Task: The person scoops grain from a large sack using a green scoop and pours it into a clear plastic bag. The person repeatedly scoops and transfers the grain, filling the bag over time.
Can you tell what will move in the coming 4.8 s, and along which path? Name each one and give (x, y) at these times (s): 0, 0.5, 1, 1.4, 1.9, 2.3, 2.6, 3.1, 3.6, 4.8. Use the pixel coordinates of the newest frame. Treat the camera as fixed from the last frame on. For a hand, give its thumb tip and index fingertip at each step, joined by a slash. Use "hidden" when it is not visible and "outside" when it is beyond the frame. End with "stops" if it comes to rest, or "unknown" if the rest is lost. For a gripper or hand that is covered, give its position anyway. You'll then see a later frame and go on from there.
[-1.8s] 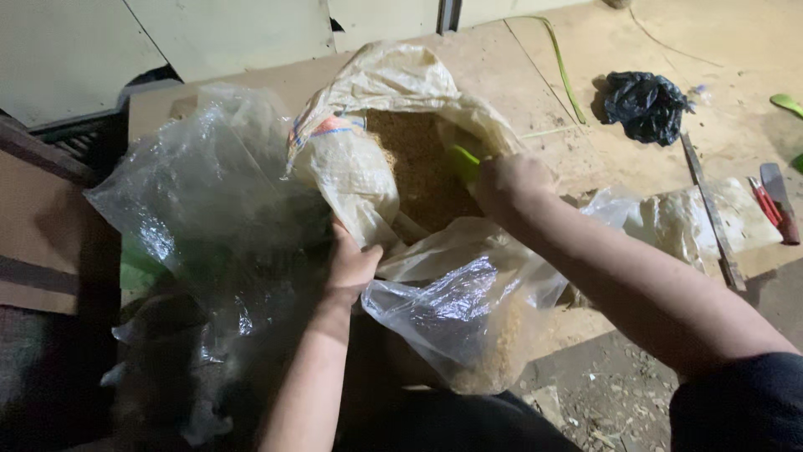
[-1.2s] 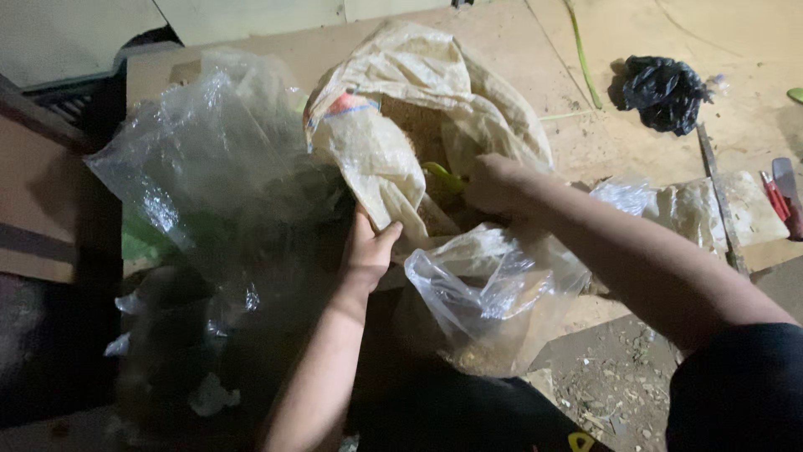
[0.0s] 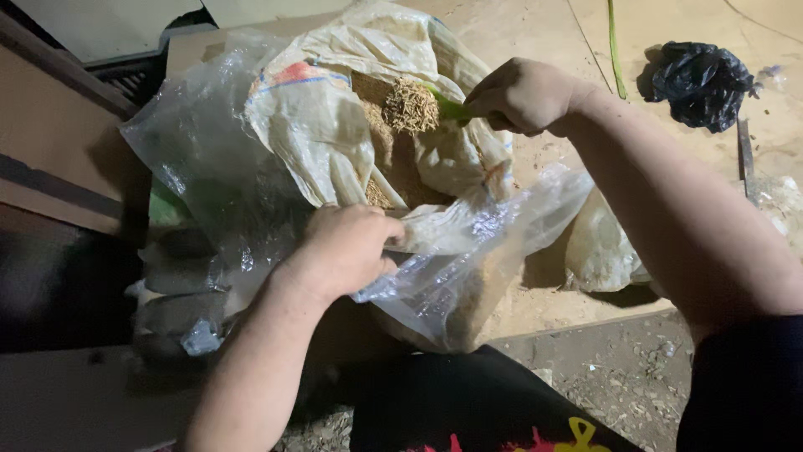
green plastic scoop: (437, 107) (445, 119) (454, 141) (463, 178) (457, 219) (588, 213) (622, 239) (518, 282) (516, 283) (635, 150)
cream woven grain sack: (383, 119) (383, 119) (383, 119) (383, 119) (387, 118) (382, 131) (389, 139) stops
clear plastic bag with grain: (458, 279) (449, 287) (439, 292) (450, 282) (433, 291) (434, 299) (422, 301) (433, 300) (441, 307) (420, 294)
left hand: (398, 273)/(400, 240) (428, 356)/(416, 307) (436, 366)/(427, 274) (413, 257)/(410, 276) (390, 202)/(387, 214) (357, 232)/(362, 226) (292, 318)/(296, 301) (435, 345)/(422, 306) (421, 305)/(421, 263) (336, 288)/(340, 237)
right hand: (492, 122)/(466, 114) (501, 135)/(477, 124) (519, 156)/(490, 148) (526, 187)/(496, 185) (507, 222)/(498, 220) (625, 242)/(616, 216) (589, 278)/(582, 274) (494, 318)/(504, 276) (492, 314)/(494, 291) (553, 196)/(573, 177)

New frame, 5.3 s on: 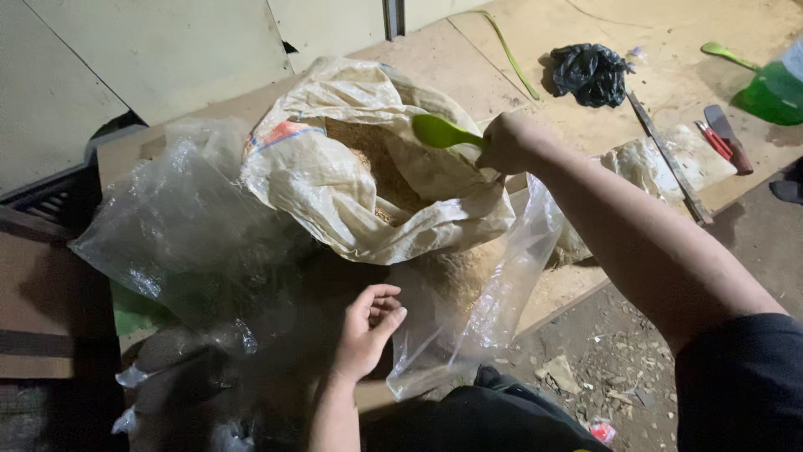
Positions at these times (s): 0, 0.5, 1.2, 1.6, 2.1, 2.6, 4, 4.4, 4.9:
green plastic scoop: (442, 132) (503, 60) (431, 166) (425, 140) (395, 185) (408, 195) (467, 192) (479, 221) (406, 167)
cream woven grain sack: (376, 161) (397, 155) (380, 179) (376, 171) (372, 175) (371, 172) (368, 173) (372, 172) (369, 166)
clear plastic bag with grain: (464, 289) (464, 289) (464, 289) (464, 289) (464, 289) (464, 289) (477, 278) (479, 278) (487, 278)
left hand: (404, 312)/(400, 293) (364, 293)/(347, 271) (381, 255)/(374, 239) (383, 250)/(350, 221) (380, 244)/(353, 212) (369, 246)/(344, 216) (403, 230)/(406, 239) (405, 222)/(403, 239) (407, 273)/(420, 294)
right hand: (477, 163)/(489, 154) (552, 83)/(560, 77) (443, 167)/(452, 168) (439, 157)/(446, 156) (425, 198)/(428, 194) (416, 194)/(416, 198) (507, 174)/(498, 189) (525, 208)/(521, 201) (431, 157)/(430, 150)

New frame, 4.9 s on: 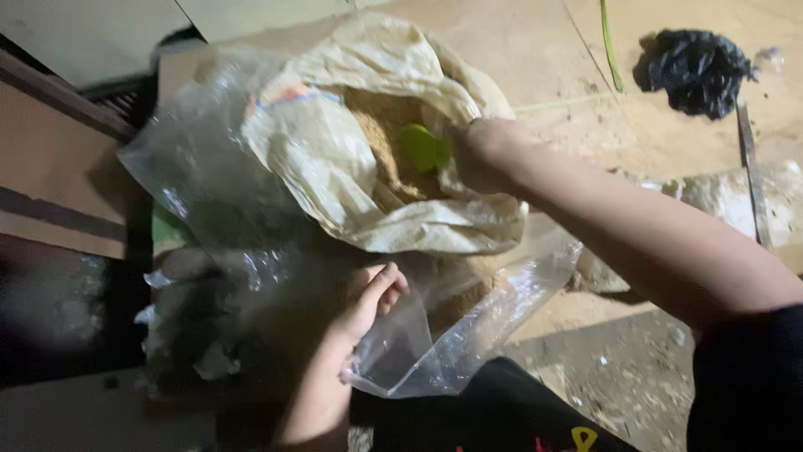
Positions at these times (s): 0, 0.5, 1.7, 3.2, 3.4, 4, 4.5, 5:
green plastic scoop: (427, 148) (395, 132) (439, 133) (657, 177) (642, 178) (635, 184) (589, 140) (415, 224)
cream woven grain sack: (386, 138) (397, 147) (394, 140) (415, 152) (415, 152) (415, 152) (415, 152) (394, 157)
clear plastic bag with grain: (458, 308) (455, 307) (455, 307) (472, 310) (472, 312) (474, 303) (462, 312) (462, 312)
left hand: (392, 266)/(402, 288) (365, 220)/(367, 206) (427, 255)/(418, 254) (323, 315)/(332, 290) (329, 327)/(327, 290) (358, 311)/(369, 314) (307, 283)/(316, 274) (368, 230)/(344, 215)
right hand: (456, 144)/(460, 134) (416, 149)/(417, 150) (469, 141)/(456, 134) (635, 234)/(617, 210) (615, 229)/(604, 199) (597, 229)/(598, 230) (606, 196)/(594, 187) (449, 217)/(453, 225)

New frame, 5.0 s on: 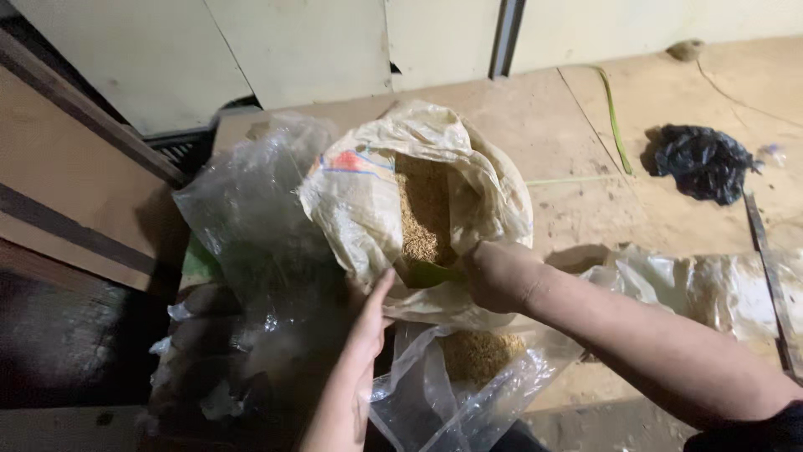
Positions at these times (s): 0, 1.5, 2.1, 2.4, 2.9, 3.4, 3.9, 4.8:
green plastic scoop: (433, 272) (440, 213) (478, 223) (501, 274) (523, 281) (449, 220) (438, 226) (423, 198)
cream woven grain sack: (420, 211) (412, 205) (414, 202) (413, 197) (423, 205) (407, 201) (412, 202) (406, 206)
clear plastic bag with grain: (470, 370) (470, 370) (469, 350) (465, 354) (461, 374) stops
left hand: (389, 276)/(367, 261) (384, 289)/(342, 257) (427, 290)/(419, 289) (418, 267)/(419, 262) (407, 290)/(404, 275) (364, 277)/(337, 262) (394, 277)/(368, 245) (352, 281)/(304, 246)
right hand: (465, 268)/(468, 277) (469, 223)/(461, 215) (519, 230)/(501, 229) (550, 291)/(536, 282) (593, 297)/(576, 277) (488, 222)/(467, 217) (456, 241)/(454, 231) (437, 222)/(434, 215)

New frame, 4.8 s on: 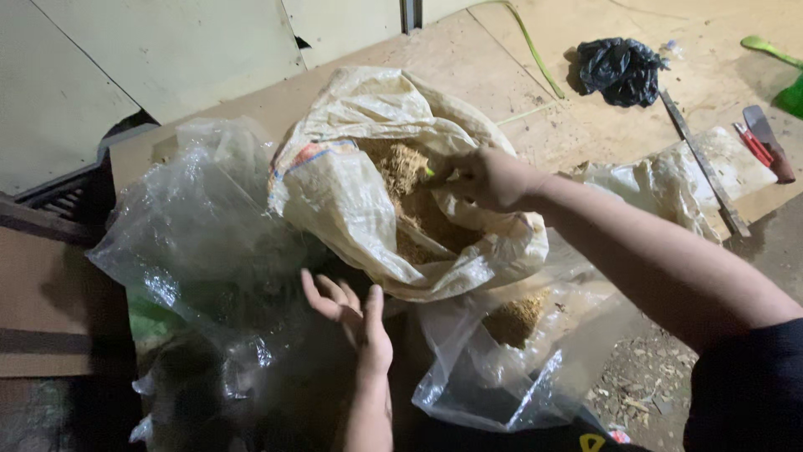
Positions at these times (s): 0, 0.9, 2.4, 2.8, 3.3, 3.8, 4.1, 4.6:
green plastic scoop: (420, 171) (495, 188) (629, 184) (666, 191) (562, 179) (445, 192) (433, 193) (457, 226)
cream woven grain sack: (404, 186) (395, 172) (416, 174) (422, 182) (389, 192) (391, 194) (398, 203) (392, 190)
clear plastic bag with grain: (508, 345) (492, 313) (497, 330) stops
left hand: (380, 285)/(307, 265) (425, 247)/(419, 247) (372, 346)/(384, 328) (350, 242)/(347, 230) (361, 308)/(351, 283) (383, 307)/(356, 274) (399, 319)/(368, 274) (381, 291)/(358, 262)
right hand: (445, 193)/(436, 186) (551, 192)/(515, 189) (676, 219)/(655, 210) (709, 233)/(688, 218) (634, 203)/(607, 168) (489, 184)/(501, 189) (473, 192)/(478, 192) (484, 209)/(477, 221)

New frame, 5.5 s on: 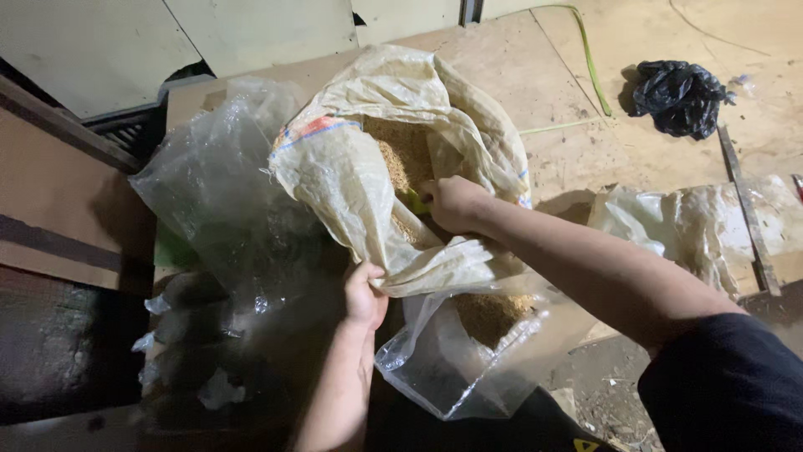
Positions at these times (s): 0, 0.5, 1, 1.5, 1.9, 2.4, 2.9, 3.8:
green plastic scoop: (415, 201) (420, 173) (453, 153) (523, 237) (518, 184) (414, 130) (411, 174) (442, 161)
cream woven grain sack: (401, 169) (402, 169) (402, 163) (402, 163) (400, 161) (388, 157) (397, 156) (402, 155)
clear plastic bag with grain: (474, 339) (474, 339) (480, 313) (476, 319) (473, 320) (477, 328) stops
left hand: (377, 267)/(380, 235) (364, 272)/(314, 241) (447, 251)/(439, 255) (424, 209)/(418, 217) (423, 231)/(413, 227) (369, 232)/(356, 221) (375, 220)/(370, 209) (444, 270)/(441, 248)
right hand: (432, 203)/(421, 198) (448, 181)/(440, 172) (489, 163)/(479, 156) (575, 245)/(553, 231) (596, 200)/(586, 172) (435, 121)/(447, 147) (441, 187)/(428, 179) (473, 161)/(460, 161)

